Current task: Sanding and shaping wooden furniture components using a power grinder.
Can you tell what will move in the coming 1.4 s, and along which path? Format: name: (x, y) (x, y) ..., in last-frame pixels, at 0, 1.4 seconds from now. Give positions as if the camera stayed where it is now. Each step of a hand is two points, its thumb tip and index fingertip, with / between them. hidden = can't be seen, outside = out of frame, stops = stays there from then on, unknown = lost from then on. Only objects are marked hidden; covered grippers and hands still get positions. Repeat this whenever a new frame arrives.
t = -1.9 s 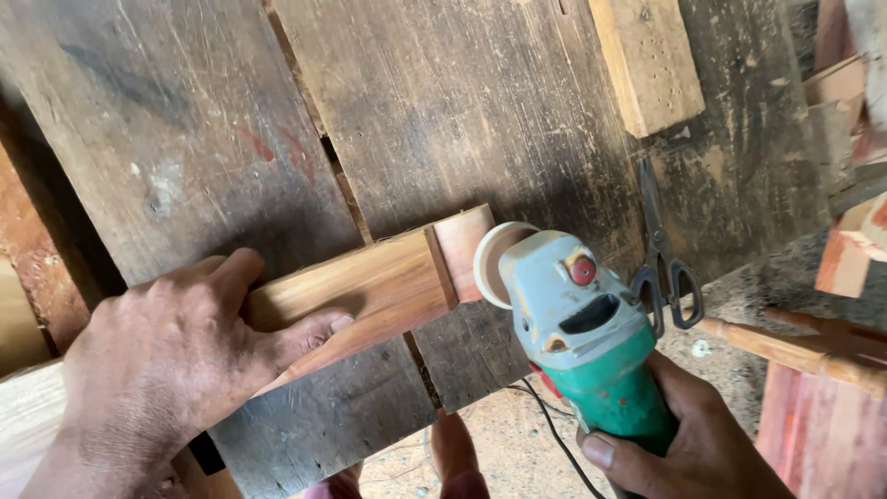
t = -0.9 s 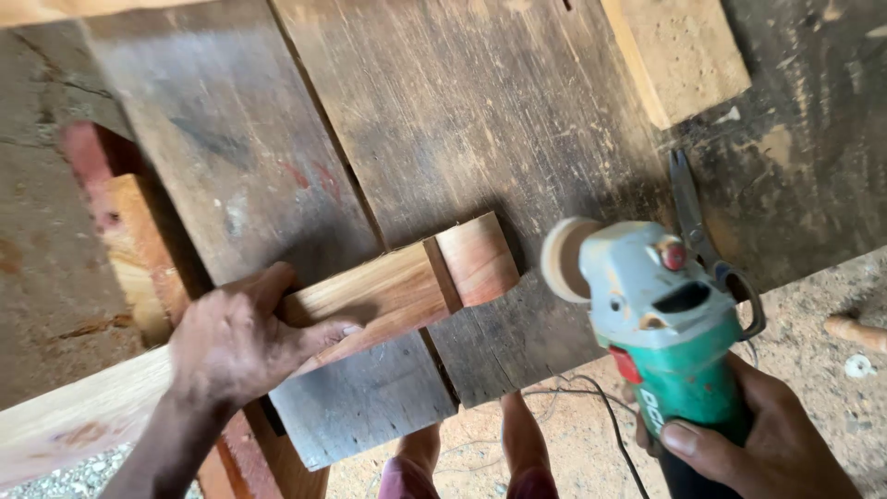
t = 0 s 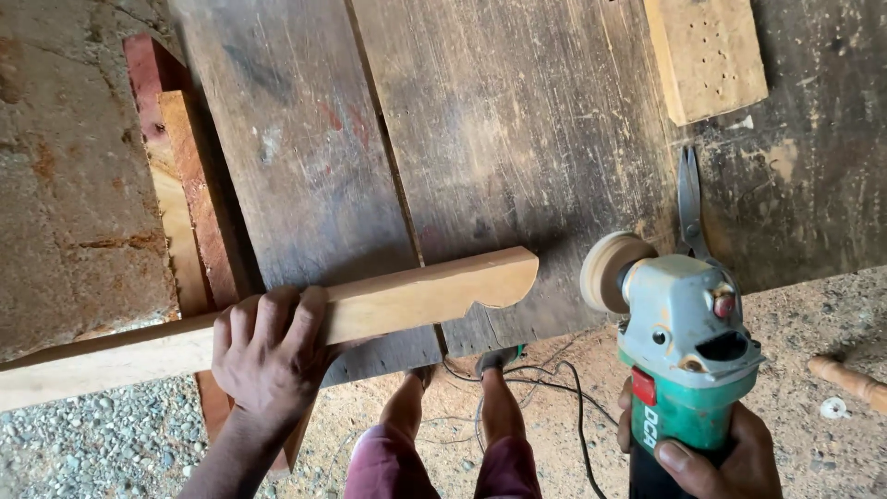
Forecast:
green and grey angle grinder: (683, 363) (563, 248)
wooden furniture piece with rounded end: (243, 335) (216, 263)
left hand: (346, 331)/(315, 289) (358, 238)/(314, 227)
right hand: (663, 442)/(650, 369) (548, 325)/(550, 259)

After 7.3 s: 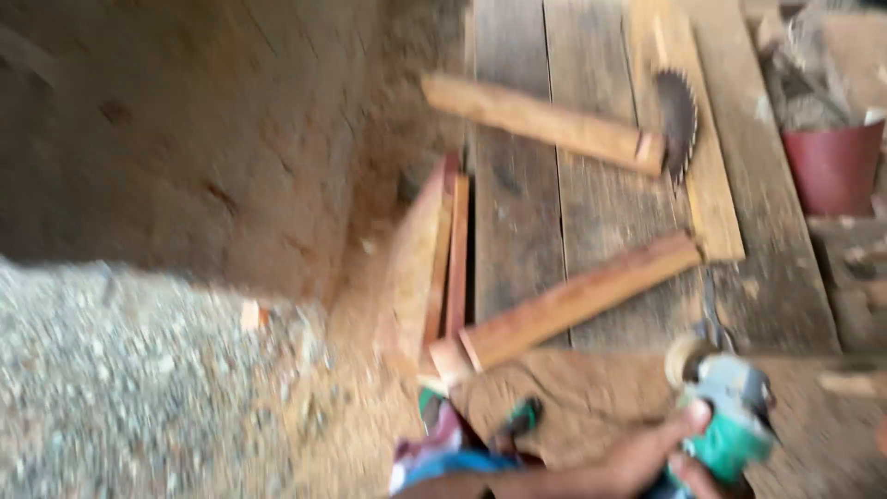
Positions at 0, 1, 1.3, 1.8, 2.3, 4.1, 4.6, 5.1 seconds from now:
green and grey angle grinder: (723, 416) (664, 386) (651, 382) (623, 394) (610, 395) hidden hidden (733, 409)
wooden furniture piece with rounded end: (568, 305) (514, 289) (482, 287) (479, 281) (479, 281) hidden hidden (621, 335)
left hand: (685, 406)/(682, 393) (480, 364)/(425, 302) (466, 374)/(413, 306) (476, 374)/(428, 306) (488, 379)/(437, 310) unknown

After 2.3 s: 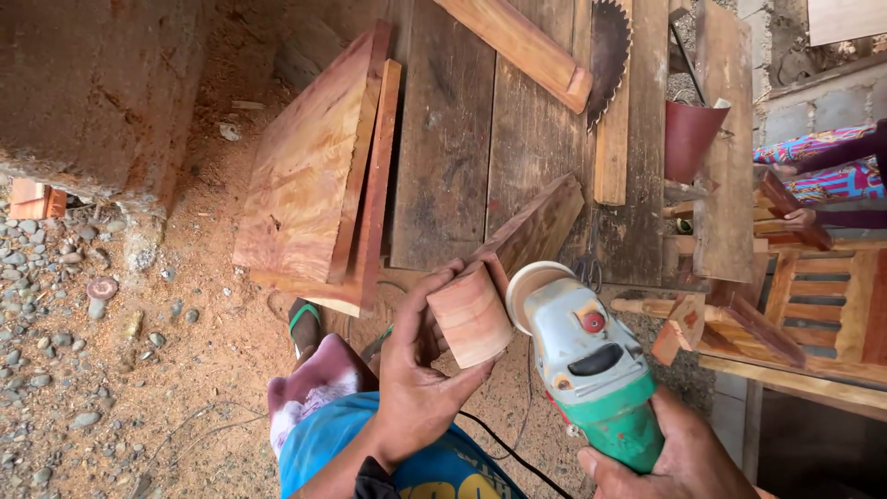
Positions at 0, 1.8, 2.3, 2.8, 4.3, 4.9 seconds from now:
green and grey angle grinder: (593, 374) hidden hidden (685, 393) (640, 426) (646, 433)
wooden furniture piece with rounded end: (520, 249) hidden hidden (683, 341) (707, 352) (720, 360)

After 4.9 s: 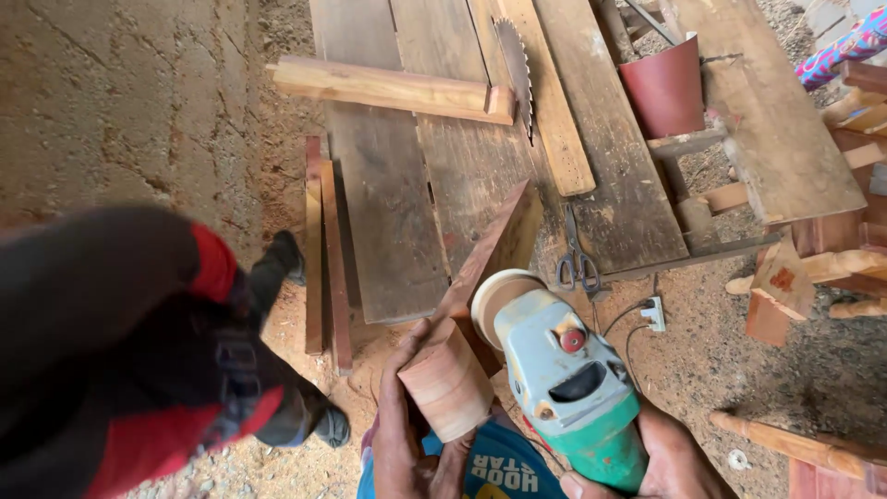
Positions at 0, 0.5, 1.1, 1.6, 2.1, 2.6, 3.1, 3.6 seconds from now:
green and grey angle grinder: (571, 388) (575, 388) (569, 399) (567, 409) (561, 400) (556, 394) (563, 407) (569, 420)
wooden furniture piece with rounded end: (484, 280) (485, 281) (485, 284) (491, 288) (492, 285) (494, 281) (497, 283) (501, 286)
right hand: (568, 472)/(570, 389) (570, 473)/(571, 387) (577, 483)/(577, 404) (571, 489)/(567, 407) (562, 482)/(566, 393) (563, 477)/(556, 386) unknown

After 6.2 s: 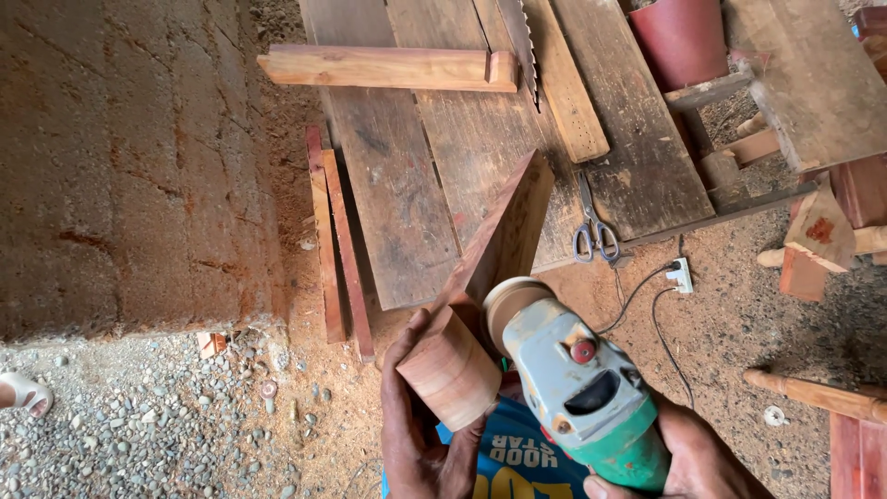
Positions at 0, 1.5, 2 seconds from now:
green and grey angle grinder: (585, 399) (623, 381) (642, 321)
wooden furniture piece with rounded end: (488, 266) (479, 277) (406, 281)
left hand: (496, 391)/(415, 323) (480, 383)/(397, 315) (459, 314)/(396, 287)
right hand: (594, 480)/(584, 381) (634, 453)/(627, 376) (717, 310)/(679, 239)

